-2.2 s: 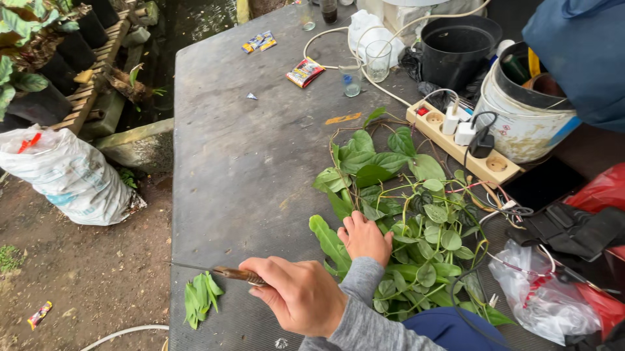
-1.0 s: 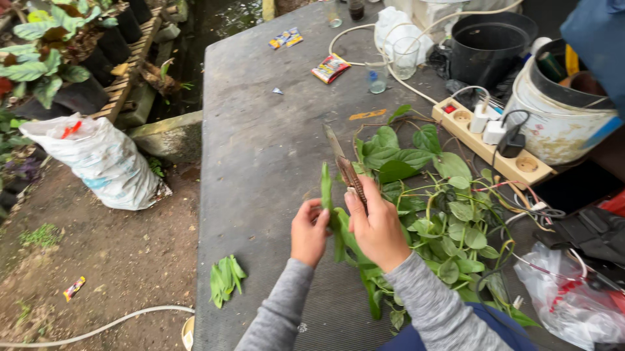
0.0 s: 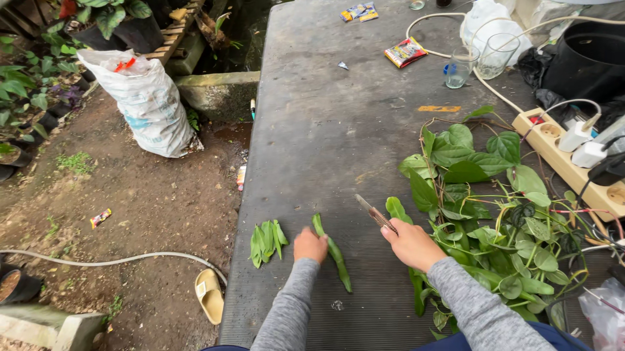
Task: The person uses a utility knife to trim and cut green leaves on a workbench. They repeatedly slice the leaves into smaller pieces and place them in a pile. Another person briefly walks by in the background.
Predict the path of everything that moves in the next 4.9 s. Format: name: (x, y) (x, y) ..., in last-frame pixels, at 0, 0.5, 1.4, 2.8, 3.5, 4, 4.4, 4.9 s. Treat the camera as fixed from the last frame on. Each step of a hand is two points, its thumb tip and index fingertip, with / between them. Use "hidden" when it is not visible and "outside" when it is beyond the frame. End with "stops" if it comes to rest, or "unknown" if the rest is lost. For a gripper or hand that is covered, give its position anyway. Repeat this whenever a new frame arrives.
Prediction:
utility knife: (378, 216) (373, 219) (362, 247) (361, 249) (362, 251) (374, 239) (377, 231) (378, 218)
long narrow green leaf: (333, 251) (337, 221) (335, 231) (335, 231) (333, 230) (332, 228) (334, 227) (341, 250)
left hand: (329, 233)/(316, 232) (338, 227)/(327, 216) (336, 235)/(330, 231) (336, 236)/(331, 233) (335, 236)/(330, 234) (343, 242)/(326, 233) (339, 247)/(330, 236) (324, 237)/(329, 237)
right hand: (383, 228)/(389, 234) (380, 232)/(388, 236) (372, 260)/(381, 259) (372, 263)/(379, 261) (374, 264)/(381, 261) (381, 252)/(390, 253) (384, 243)/(392, 250) (385, 233)/(392, 235)

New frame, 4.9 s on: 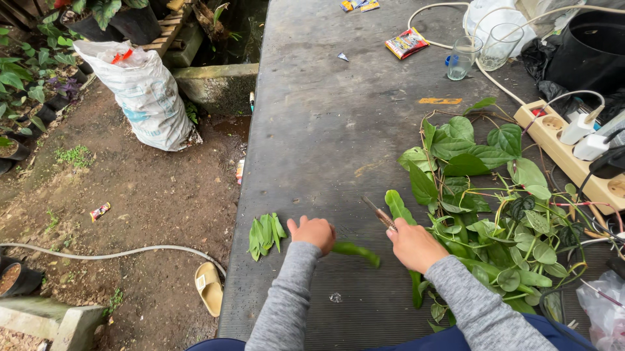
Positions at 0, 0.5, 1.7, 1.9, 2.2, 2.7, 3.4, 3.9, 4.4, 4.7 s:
utility knife: (384, 216) (384, 229) (366, 241) (366, 241) (366, 242) (372, 237) (368, 239) stops
long narrow green leaf: (347, 249) (351, 244) (345, 235) (345, 235) (345, 235) (345, 226) stops
left hand: (330, 235)/(334, 236) (348, 225)/(330, 216) (343, 231)/(337, 231) stops
right hand: (390, 231)/(398, 233) (391, 240)/(399, 245) (378, 256)/(385, 254) (377, 256)/(385, 254) (376, 255)/(384, 254) (380, 249)/(389, 248) (376, 254)/(385, 254) stops

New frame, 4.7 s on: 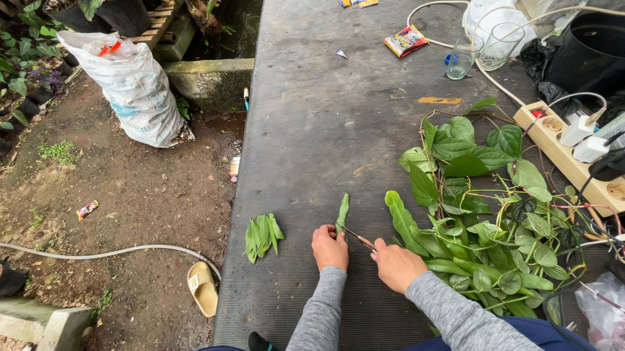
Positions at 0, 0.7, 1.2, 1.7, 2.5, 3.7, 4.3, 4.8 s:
utility knife: (365, 242) (382, 222) (379, 242) (382, 237) (398, 228) (393, 232) (372, 241) (371, 244)
long narrow green leaf: (341, 224) (354, 230) (348, 234) (352, 228) (359, 235) (354, 211) (341, 228) (342, 223)
left hand: (342, 232)/(335, 228) (347, 243)/(349, 226) (326, 224)/(327, 209) (348, 217)/(343, 204) (364, 222)/(335, 200) (354, 216)/(358, 211) (347, 236)/(340, 215) (349, 240)/(343, 217)
right hand: (374, 254)/(383, 252) (390, 237)/(398, 237) (385, 253)/(394, 255) (392, 251)/(396, 244) (409, 240)/(415, 239) (405, 244)/(411, 243) (384, 255)/(393, 252) (382, 256)/(390, 254)

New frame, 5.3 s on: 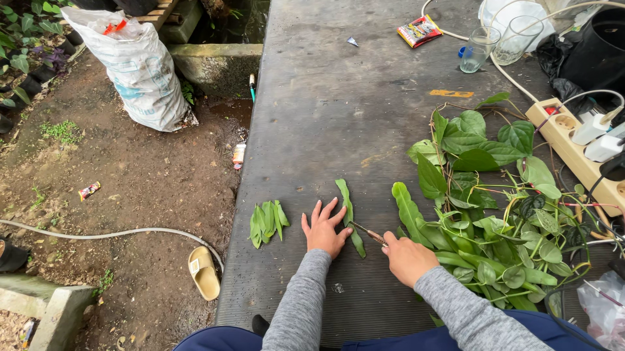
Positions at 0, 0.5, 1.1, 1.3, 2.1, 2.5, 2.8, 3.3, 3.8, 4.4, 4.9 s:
utility knife: (374, 235) (377, 236) (393, 213) (392, 211) (381, 218) (365, 224) stops
long narrow green leaf: (349, 216) (349, 216) (349, 216) (349, 216) (352, 192) (347, 211) stops
short green leaf piece: hidden hidden (350, 234) (318, 214) hidden hidden hidden hidden hidden hidden hidden
left hand: (353, 231)/(347, 207) (353, 231)/(347, 208) (357, 240)/(346, 237) (318, 210)/(315, 214) (348, 205)/(342, 206) (340, 212)/(334, 213) stops
right hand: (385, 248)/(392, 246) (389, 249)/(392, 243) (404, 230)/(412, 230) (404, 227)/(411, 227) (391, 232)/(398, 231) (375, 239)/(382, 235) (374, 240)/(381, 236) (375, 241)/(382, 237) (376, 239)/(383, 236) (375, 240)/(382, 238) (374, 242)/(379, 238)

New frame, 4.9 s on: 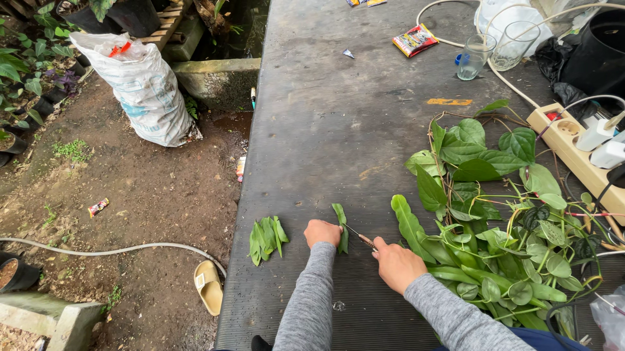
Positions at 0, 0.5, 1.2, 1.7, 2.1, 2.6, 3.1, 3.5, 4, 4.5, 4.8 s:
utility knife: (365, 239) (369, 240) (378, 231) (370, 237) (371, 238) (369, 238) (374, 241) (377, 203) (357, 212) (385, 216) (373, 221)
long narrow green leaf: (342, 227) (342, 227) (347, 224) (348, 225) (348, 226) (347, 225) (347, 228) (359, 229) (348, 236) (334, 232) (323, 220)
left hand: (342, 226)/(335, 227) (342, 225)/(334, 228) (347, 229)/(342, 228) (348, 228)/(343, 233) (348, 229)/(343, 233) (347, 231)/(344, 236) (348, 234)/(345, 238) (354, 231)/(358, 224) (341, 234)/(343, 236) (331, 220)/(335, 223) (317, 209)/(326, 213)
right hand: (376, 253)/(381, 250) (380, 254)/(385, 251) (386, 245)/(393, 244) (379, 251)/(386, 248) (380, 252)/(387, 250) (379, 253)/(385, 250) (384, 254)/(390, 251) (385, 221)/(384, 219) (363, 223)/(349, 224) (385, 228)/(378, 204) (396, 235)/(377, 206)

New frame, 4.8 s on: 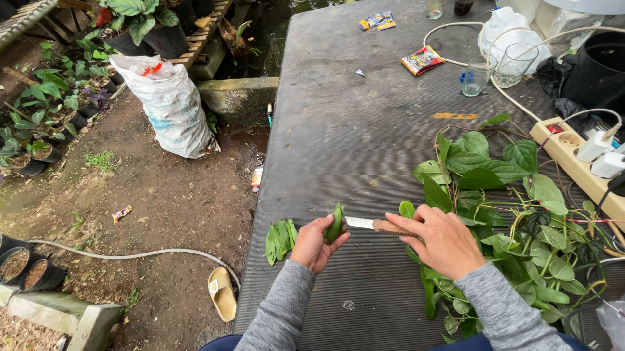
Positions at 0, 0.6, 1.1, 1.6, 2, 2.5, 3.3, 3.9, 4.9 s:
utility knife: (383, 225) (385, 219) (414, 195) (509, 150) (592, 143) (516, 152) (439, 183) (414, 199) (381, 257)
long narrow green leaf: (335, 224) (350, 235) (270, 243) stops
broad wavy-edged green leaf: (408, 212) (408, 212) (408, 212) (408, 212) (486, 220) (475, 187) (389, 251) (374, 241) (343, 228)
left hand: (329, 215)/(338, 219) (348, 225)/(353, 231) (269, 221)/(265, 229) (385, 243)/(376, 232) (420, 236)/(413, 233) (379, 200)/(373, 197) (354, 259)/(360, 251) (355, 225)/(356, 214) (357, 241)/(343, 231)
right hand: (405, 239)/(387, 211) (408, 233)/(389, 207) (424, 215)/(422, 188) (502, 172)/(492, 160) (574, 164)/(560, 151) (504, 173)/(492, 168) (422, 200)/(420, 201) (409, 214)/(413, 223) (389, 272)/(395, 267)

